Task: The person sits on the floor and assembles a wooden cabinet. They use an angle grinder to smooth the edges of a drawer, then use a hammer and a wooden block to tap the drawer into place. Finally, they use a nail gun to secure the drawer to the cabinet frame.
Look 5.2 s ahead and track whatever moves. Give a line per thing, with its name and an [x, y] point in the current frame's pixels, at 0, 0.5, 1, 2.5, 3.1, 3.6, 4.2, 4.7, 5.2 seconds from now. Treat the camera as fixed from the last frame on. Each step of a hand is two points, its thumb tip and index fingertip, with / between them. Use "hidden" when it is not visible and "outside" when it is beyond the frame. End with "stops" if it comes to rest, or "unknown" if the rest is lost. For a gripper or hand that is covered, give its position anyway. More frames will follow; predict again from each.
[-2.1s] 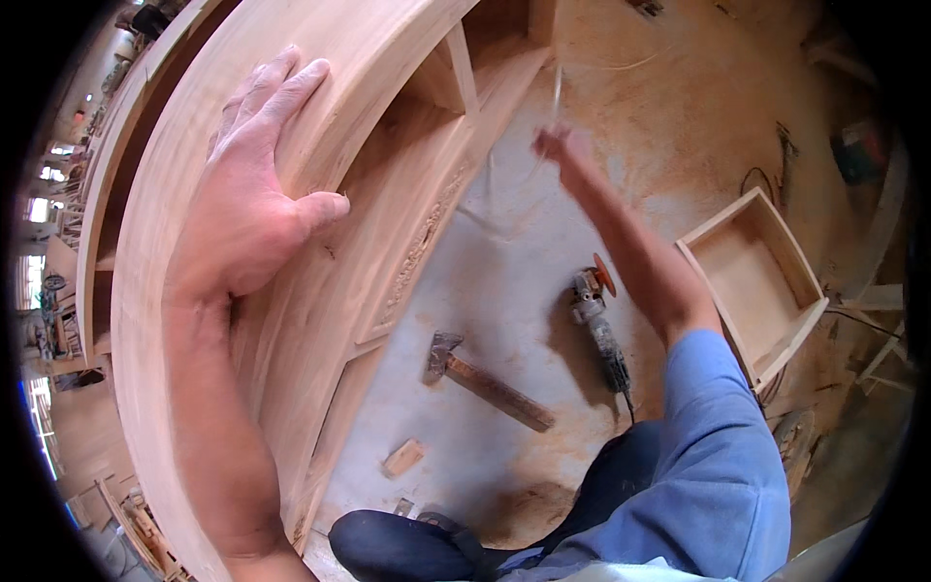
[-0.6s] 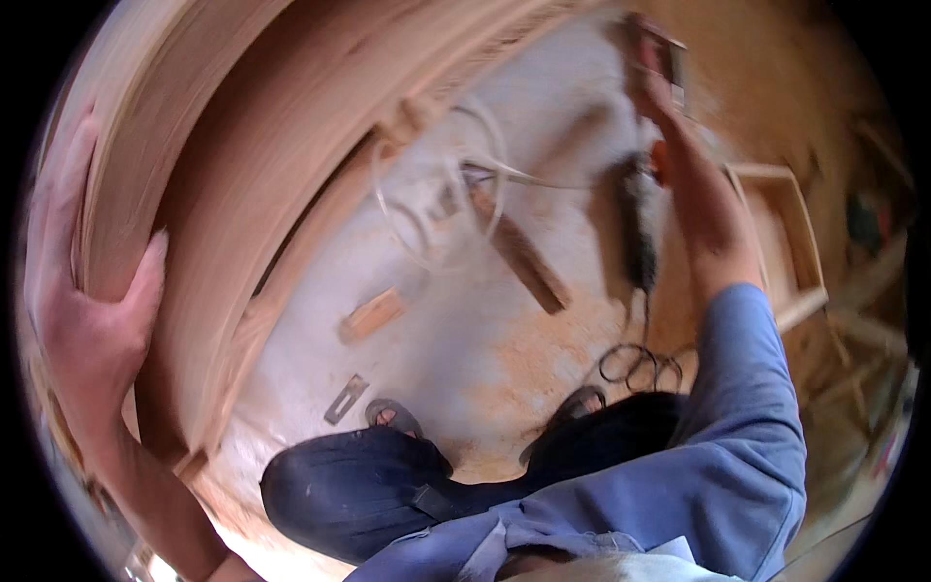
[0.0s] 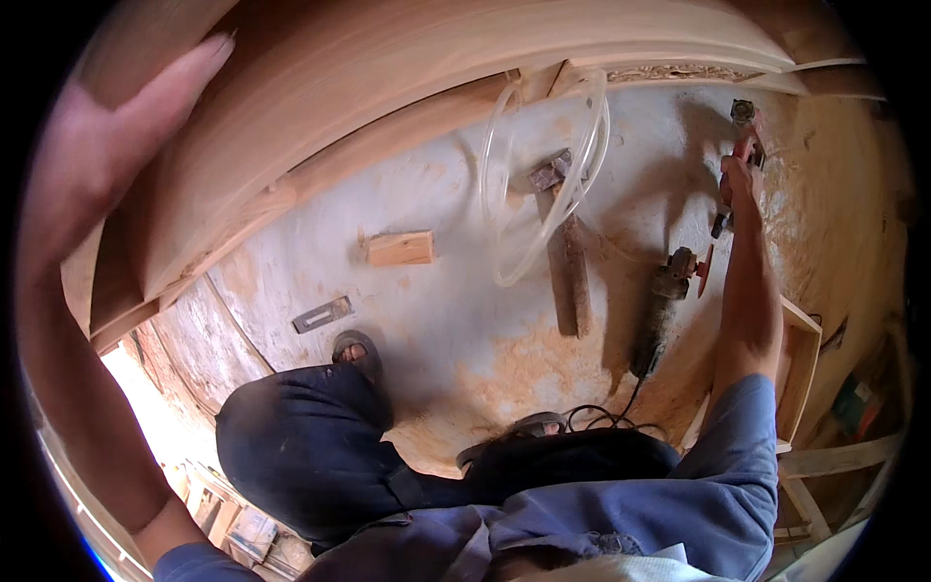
red pneumatic nail gun: [745, 157] [876, 358] [455, 227] [423, 171] [421, 169] [387, 270] [349, 232] [342, 218] [342, 219]
translucent air hose: [560, 211] [560, 211] [529, 284] [532, 273] stops
left hand: [164, 105]/[161, 23] outside [473, 311]/[495, 290] [403, 122]/[426, 110] [406, 121]/[432, 109] [375, 260]/[395, 230] [111, 232]/[41, 230] [97, 188]/[46, 192] [98, 189]/[49, 195]
right hand: [723, 160]/[731, 172] [814, 286]/[834, 279] [530, 289]/[548, 195] [470, 214]/[492, 142] [478, 210]/[498, 138] [443, 294]/[449, 240] [366, 218]/[373, 225] [348, 203]/[360, 208] [351, 206]/[352, 208]

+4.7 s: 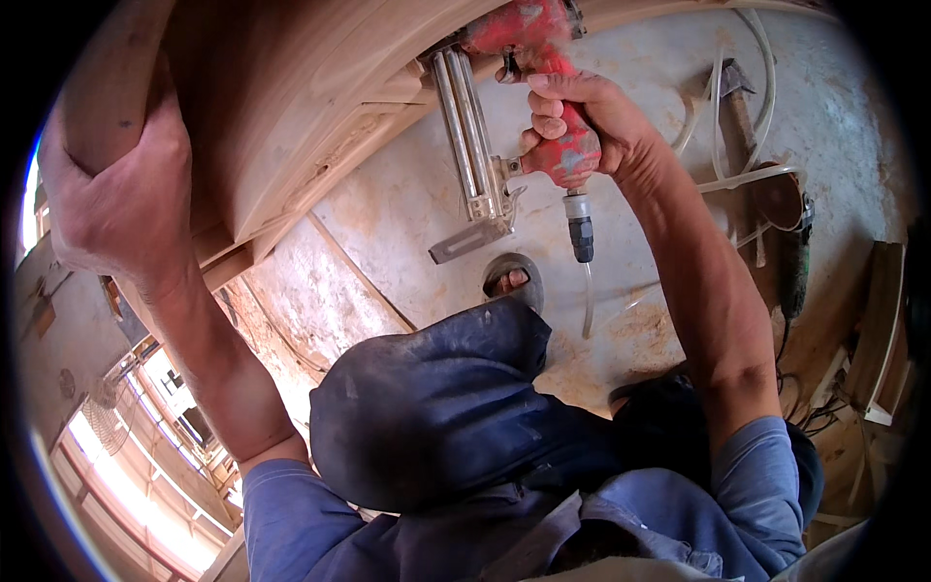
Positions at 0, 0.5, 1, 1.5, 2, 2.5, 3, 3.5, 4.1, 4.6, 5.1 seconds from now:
red pneumatic nail gun: [527, 99] [525, 102] [594, 164] [835, 189] [839, 198] [841, 229] stops
wooden drawer with carved front: [882, 332] [882, 332] [882, 332] [882, 332] [882, 332] [880, 318] hidden hidden [693, 172] [667, 155] [647, 143]
right hand: [534, 80]/[546, 90] [536, 86]/[534, 91] [592, 206]/[572, 170] [861, 246]/[829, 159] [834, 238]/[829, 225] [879, 379]/[877, 370] unknown

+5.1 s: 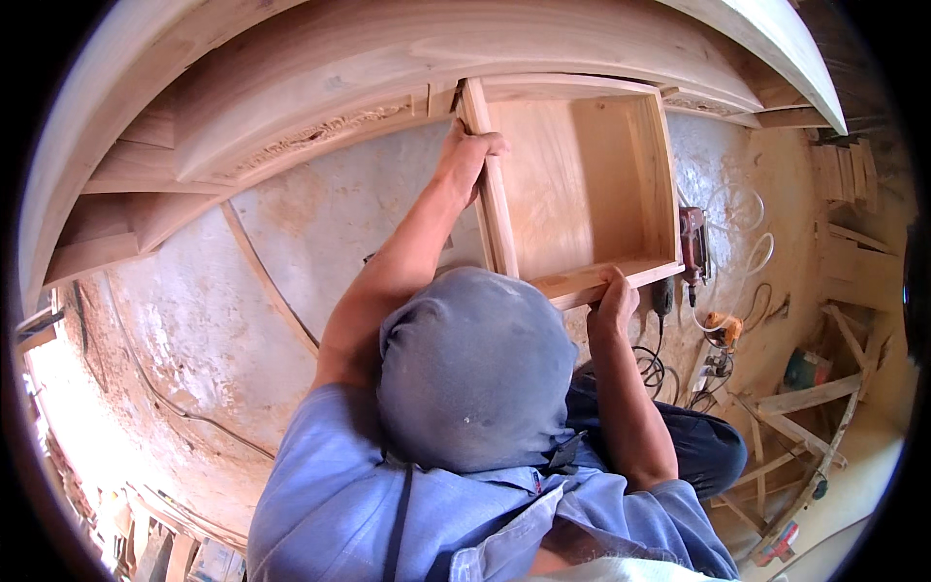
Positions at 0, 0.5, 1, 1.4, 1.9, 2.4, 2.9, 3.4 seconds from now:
wooden drawer with carved front: [573, 186] [575, 180] [566, 97] [557, 92] [558, 98] [575, 141] [569, 143] [582, 123]
left hand: [504, 142]/[493, 121] [496, 125]/[489, 116] [466, 138]/[479, 45] outside outside outside outside outside
right hand: [607, 269]/[610, 272] [611, 248]/[610, 254] [568, 100]/[583, 84] [571, 99]/[581, 101] [557, 103]/[581, 109] [591, 191]/[603, 188] [582, 186]/[594, 186] [565, 157]/[585, 150]

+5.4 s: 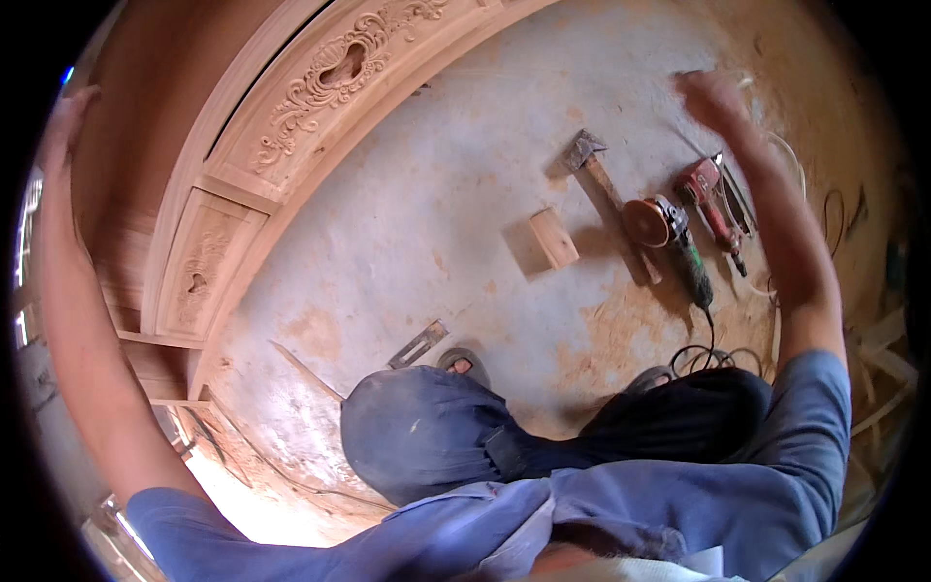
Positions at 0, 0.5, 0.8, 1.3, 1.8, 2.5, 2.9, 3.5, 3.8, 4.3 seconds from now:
red pneumatic nail gun: [716, 204] [716, 204] [716, 204] [716, 204] [716, 204] [716, 204] [716, 204] [716, 204] [739, 156] [742, 153]
wooden drawer with carved front: [335, 76] [335, 76] [335, 76] [343, 72] [352, 81] [393, 120] [400, 94] outside stops
translucent air hose: [778, 141] [787, 157] [510, 168] [568, 47] [568, 47] [568, 47] [568, 47] [528, 116] [785, 12] [785, 12]
right hand: [707, 102]/[699, 96] [742, 186]/[739, 186] [596, 201]/[581, 175] [375, 38]/[378, 40] [386, 67]/[391, 59] [457, 153]/[455, 133] [407, 82]/[411, 76] [602, 95]/[586, 89] [758, 207]/[745, 181] [740, 191]/[733, 156]

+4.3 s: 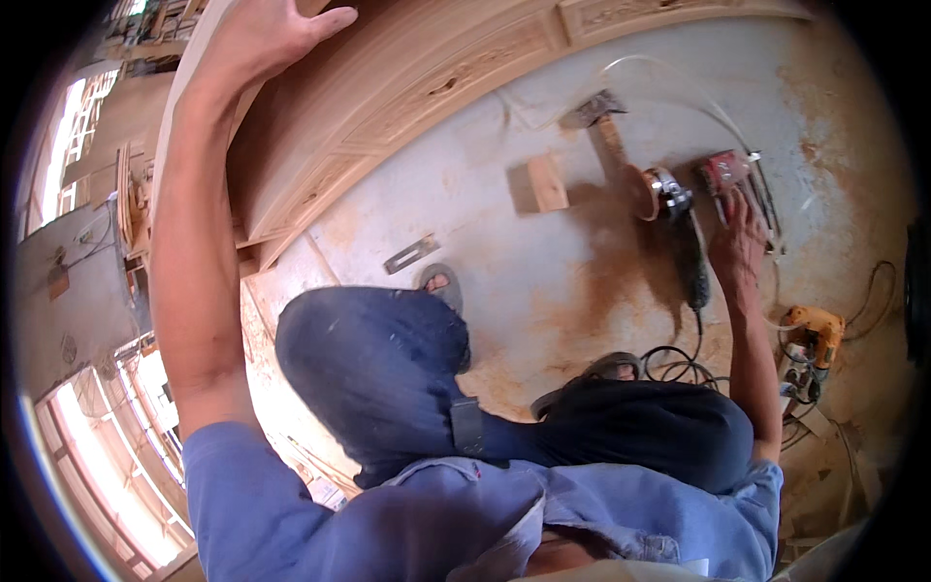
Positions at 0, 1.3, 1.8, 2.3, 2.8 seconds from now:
red pneumatic nail gun: [739, 192] [862, 220] stops
angle grinder with sanding disc: [679, 230] [657, 228] [844, 304] [728, 213] [729, 225]
translucent air hose: [633, 60] [633, 60] [633, 60] [633, 60] [723, 102]
left hand: [332, 13]/outside outside outside [659, 64]/[647, 33] [613, 144]/[574, 112]
right hand: [732, 223]/[734, 191] [678, 266]/[688, 244] [835, 376]/[849, 364] [767, 261]/[767, 230] [791, 144]/[784, 137]

